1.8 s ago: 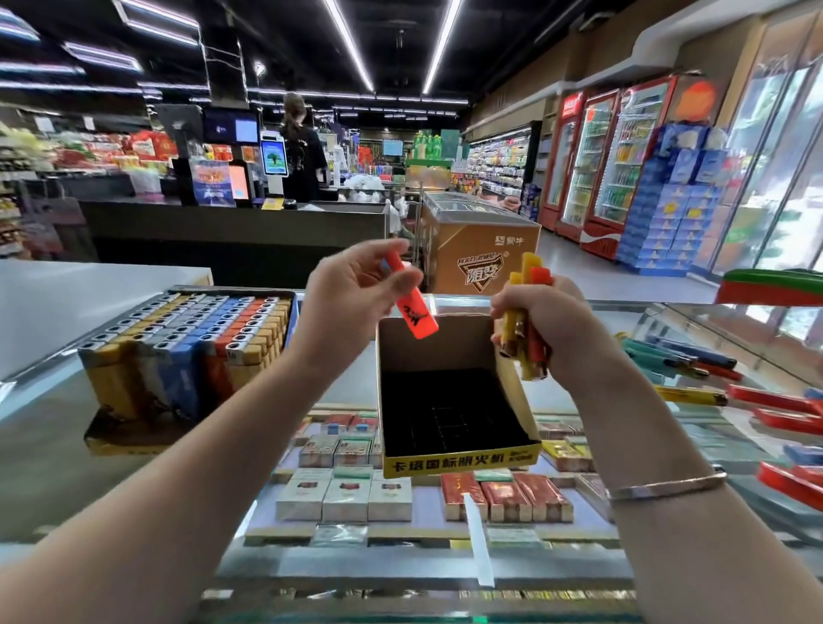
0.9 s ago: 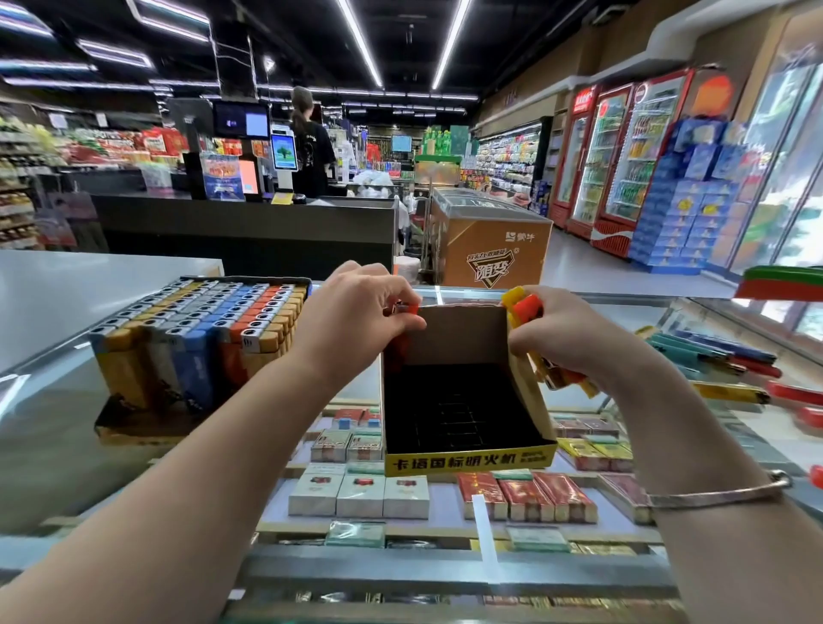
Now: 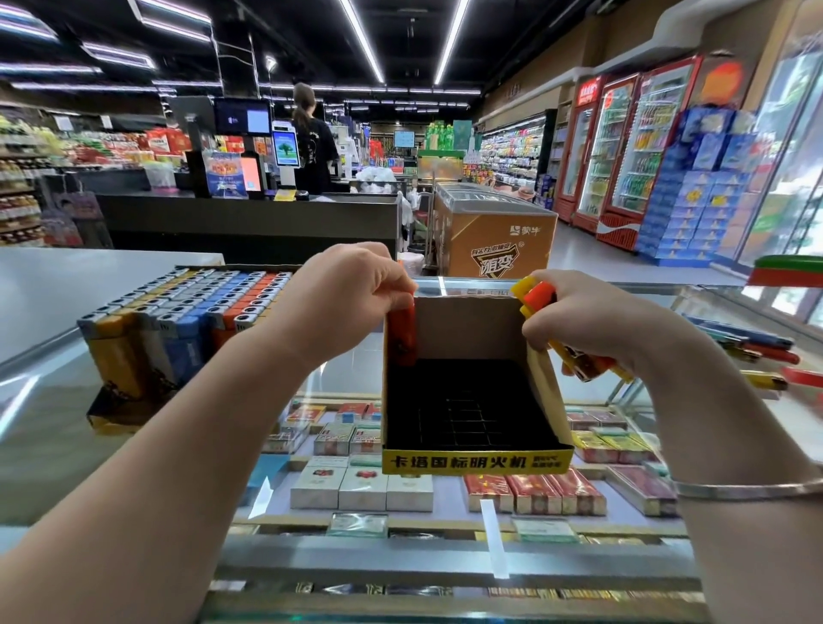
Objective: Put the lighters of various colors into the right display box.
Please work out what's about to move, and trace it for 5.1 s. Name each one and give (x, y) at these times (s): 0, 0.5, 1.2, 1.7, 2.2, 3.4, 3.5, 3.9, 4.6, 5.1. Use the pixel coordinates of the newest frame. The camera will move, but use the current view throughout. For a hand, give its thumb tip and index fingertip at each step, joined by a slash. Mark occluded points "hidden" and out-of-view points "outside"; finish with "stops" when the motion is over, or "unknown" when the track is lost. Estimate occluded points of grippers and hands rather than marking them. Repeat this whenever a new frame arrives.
yellow cardboard display box: (471, 390) (471, 390) (469, 391) (469, 391) (469, 391) (450, 394) stops
yellow lighter: hidden hidden (453, 311) (452, 276) (426, 300) (420, 326) (420, 326) (412, 329) (418, 329) (422, 330)
yellow lighter: (534, 302) (537, 284) (478, 294) (519, 300) (572, 274) (519, 289) stops
red lighter: (558, 324) (563, 310) (499, 313) (537, 302) (582, 279) (539, 316) stops
left hand: (411, 294)/(420, 286) (409, 303)/(420, 293) (449, 281)/(463, 263) (447, 295)/(445, 272) (444, 284)/(456, 242) (427, 289)/(440, 275) (422, 287)/(440, 272) (421, 287)/(439, 276) (424, 284)/(440, 281) (426, 301)/(445, 288)
right hand: (523, 344)/(513, 312) (517, 325)/(518, 296) (430, 308)/(435, 272) (473, 287)/(482, 281) (524, 262)/(533, 246) (499, 328)/(504, 311) (499, 328)/(505, 311) (495, 328)/(497, 309) stops

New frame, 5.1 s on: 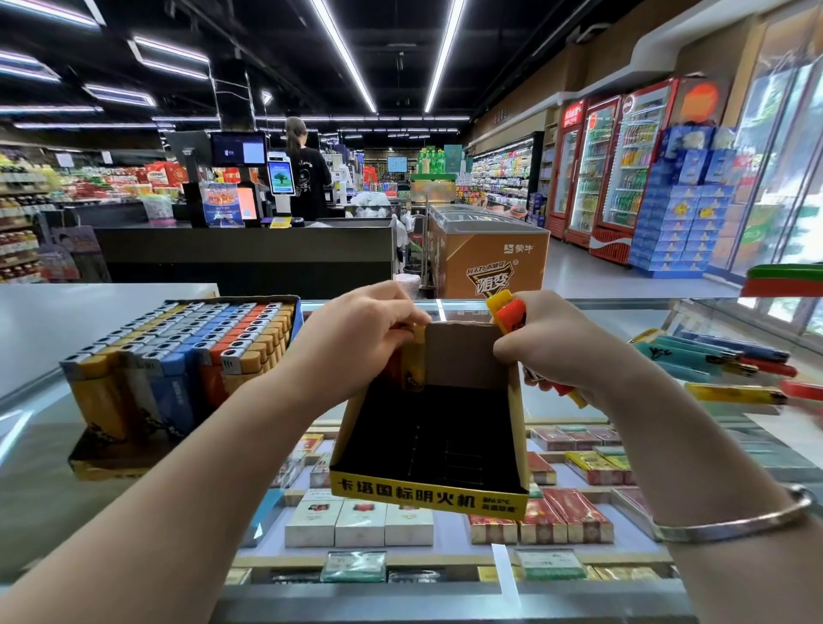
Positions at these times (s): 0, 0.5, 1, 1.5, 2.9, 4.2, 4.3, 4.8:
yellow lighter: (505, 310) (516, 291) (459, 317) (442, 310) (404, 345) (408, 357) (411, 357) (417, 362)
yellow lighter: hidden hidden hidden (535, 372) (568, 395) stops
red lighter: (530, 341) (535, 324) (502, 344) (528, 326) (534, 339) stops
left hand: (416, 328)/(435, 314) (404, 328)/(420, 325) (456, 285)/(469, 281) (423, 293)/(422, 291) (408, 351)/(415, 332) (428, 334)/(432, 317) (432, 337)/(434, 319) (427, 345)/(436, 326)
right hand: (488, 352)/(490, 332) (492, 326)/(499, 315) (423, 352)/(450, 355) (451, 304)/(453, 315) (474, 341)/(481, 330) (477, 346)/(481, 329) (484, 349)/(482, 330) (487, 345)/(486, 333)

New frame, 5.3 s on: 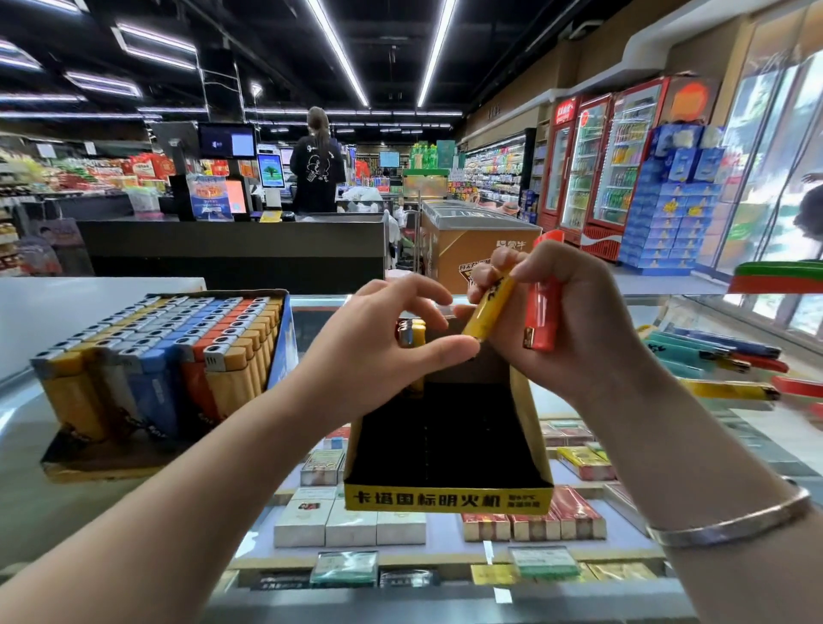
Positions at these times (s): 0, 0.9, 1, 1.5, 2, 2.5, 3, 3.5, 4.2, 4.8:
yellow lighter: (491, 305) (422, 356) (418, 346) (410, 373) (405, 363) stops
red lighter: (544, 293) (525, 330) (525, 330) (524, 332) (521, 335) (520, 336) (500, 310) (464, 292) (407, 331) (387, 351)
left hand: (480, 343)/(463, 302) (433, 341)/(430, 318) (426, 329)/(423, 312) (434, 353)/(426, 340) (432, 342)/(415, 326) (425, 340)/(420, 324) (448, 324)/(433, 325) (461, 317)/(472, 288) (424, 293)/(413, 291) (410, 343)/(415, 324)
right hand: (511, 279)/(512, 262) (477, 332)/(464, 311) (475, 336)/(464, 307) (478, 337)/(460, 313) (474, 336)/(459, 312) (475, 340)/(456, 318) (479, 242)/(456, 316) (456, 249)/(422, 314) (468, 345)/(444, 326) (494, 343)/(448, 326)

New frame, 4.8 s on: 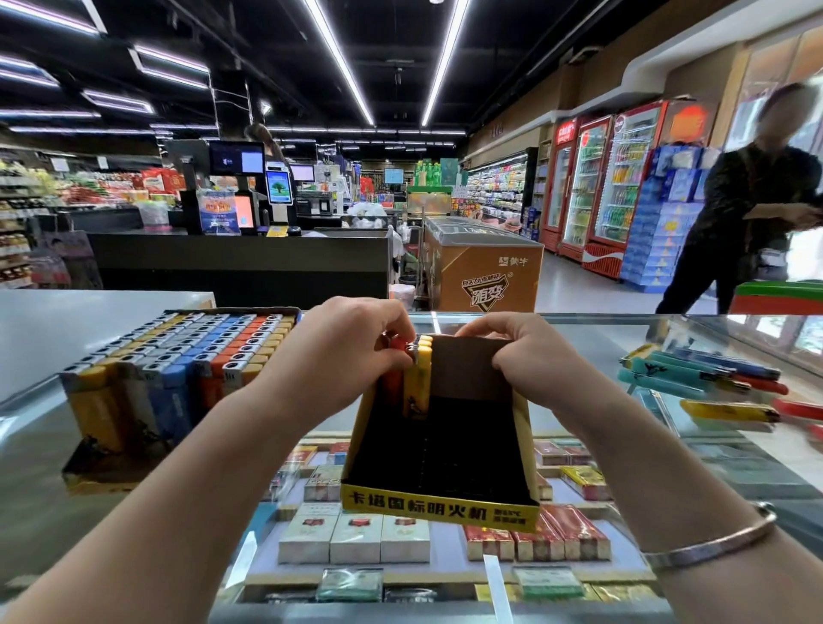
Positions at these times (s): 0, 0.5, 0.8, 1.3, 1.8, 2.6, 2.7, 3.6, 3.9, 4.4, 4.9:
yellow cardboard display box: (445, 434) (442, 434) (444, 432) (474, 429) stops
red lighter: (396, 369) (392, 368) (393, 367) (411, 374) (412, 368) (414, 366) (414, 368) (420, 356) (420, 356) hidden hidden
teal lighter: hidden hidden hidden hidden hidden hidden hidden (483, 332) (484, 325) (427, 369) (432, 382)
teal lighter: hidden hidden hidden hidden hidden hidden hidden (511, 321) (497, 350) (569, 308) (530, 333)
teal lighter: hidden hidden hidden hidden hidden hidden hidden (540, 327) (524, 341) (594, 311) (546, 346)
yellow lighter: hidden hidden hidden hidden hidden hidden hidden (522, 348) (513, 371) (578, 341) (574, 391)
left hand: (418, 361)/(423, 342) (391, 345)/(413, 332) (391, 350)/(409, 344) (430, 352)/(425, 343) (431, 358)/(429, 332) (428, 361)/(429, 334) (428, 361)/(429, 334) (486, 375)/(493, 327) (481, 329)/(476, 317) (456, 332)/(449, 326) (446, 356)/(452, 340)
right hand: (498, 361)/(454, 344) (499, 360)/(454, 344) (502, 361)/(454, 344) (512, 320)/(496, 298) (641, 382)/(667, 355) (640, 376)/(637, 354) (638, 368)/(637, 345) (474, 318)/(465, 312) (462, 325)/(458, 341) (542, 308)/(543, 301) (506, 342)/(508, 329)

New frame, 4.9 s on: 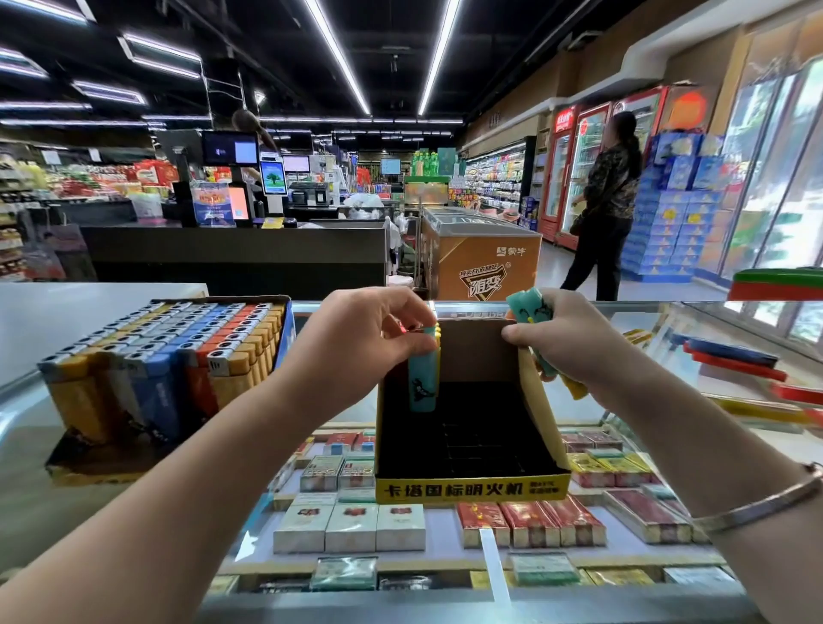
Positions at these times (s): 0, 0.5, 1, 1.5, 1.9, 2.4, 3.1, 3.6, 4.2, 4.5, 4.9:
teal lighter: (423, 369) (456, 343) (449, 354) (445, 356) (446, 356) (444, 354) (444, 349) (445, 360) (445, 360) hidden hidden
teal lighter: (525, 319) (514, 310) (511, 308) (510, 309) (510, 308) (509, 309) (551, 304) (506, 313) (458, 332) (447, 352) (446, 363)
teal lighter: (541, 332) (530, 316) (526, 315) (525, 315) (524, 314) (524, 315) (568, 306) (536, 310) (550, 319) (543, 324) (539, 325)
yellow lighter: (568, 377) (568, 382) (569, 385) (566, 385) (566, 385) (567, 385) (593, 447) stops
left hand: (438, 343)/(443, 326) (463, 325)/(475, 299) (461, 322)/(462, 312) (446, 313)/(458, 306) (448, 318)/(456, 307) (457, 347)/(453, 327) (459, 362)/(455, 318) (506, 358)/(505, 339) (465, 335)/(463, 311) (458, 331)/(454, 314) (464, 344)/(455, 328)
right hand: (501, 329)/(503, 316) (498, 337)/(496, 321) (496, 334)/(494, 318) (492, 335)/(488, 317) (493, 337)/(488, 319) (491, 335)/(488, 319) (522, 292)/(525, 283) (498, 263)/(475, 283) (496, 296)/(493, 306) (487, 301)/(487, 309) (483, 304)/(485, 311)

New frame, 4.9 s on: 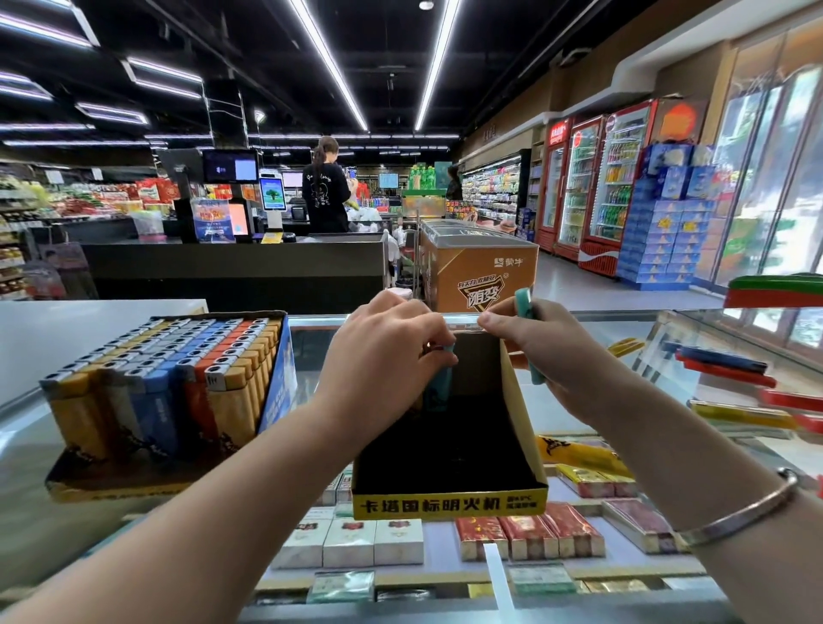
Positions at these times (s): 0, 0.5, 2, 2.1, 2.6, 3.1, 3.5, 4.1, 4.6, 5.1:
teal lighter: (530, 336) (546, 301) (547, 311) (545, 312) (518, 354) (517, 356) (514, 326) (484, 334) (444, 332) (435, 343)
yellow lighter: (583, 455) (583, 455) (420, 328) (405, 348) (410, 383) (409, 386) (409, 384) (411, 400) stops
left hand: (457, 355)/(448, 340) (436, 377)/(456, 337) (407, 292)/(424, 269) (408, 308)/(433, 288) (421, 364)/(435, 341) (420, 361)/(433, 348) (434, 365)/(437, 350) (486, 336)/(476, 302) (454, 355)/(446, 322) (455, 345)/(471, 295)
right hand: (475, 316)/(478, 323) (505, 322)/(509, 331) (488, 300)/(492, 299) (492, 304)/(485, 303) (487, 371)/(467, 351) (486, 373)/(467, 353) (480, 347)/(468, 336) (448, 349)/(463, 337) (465, 334)/(465, 318) (487, 332)/(484, 332)

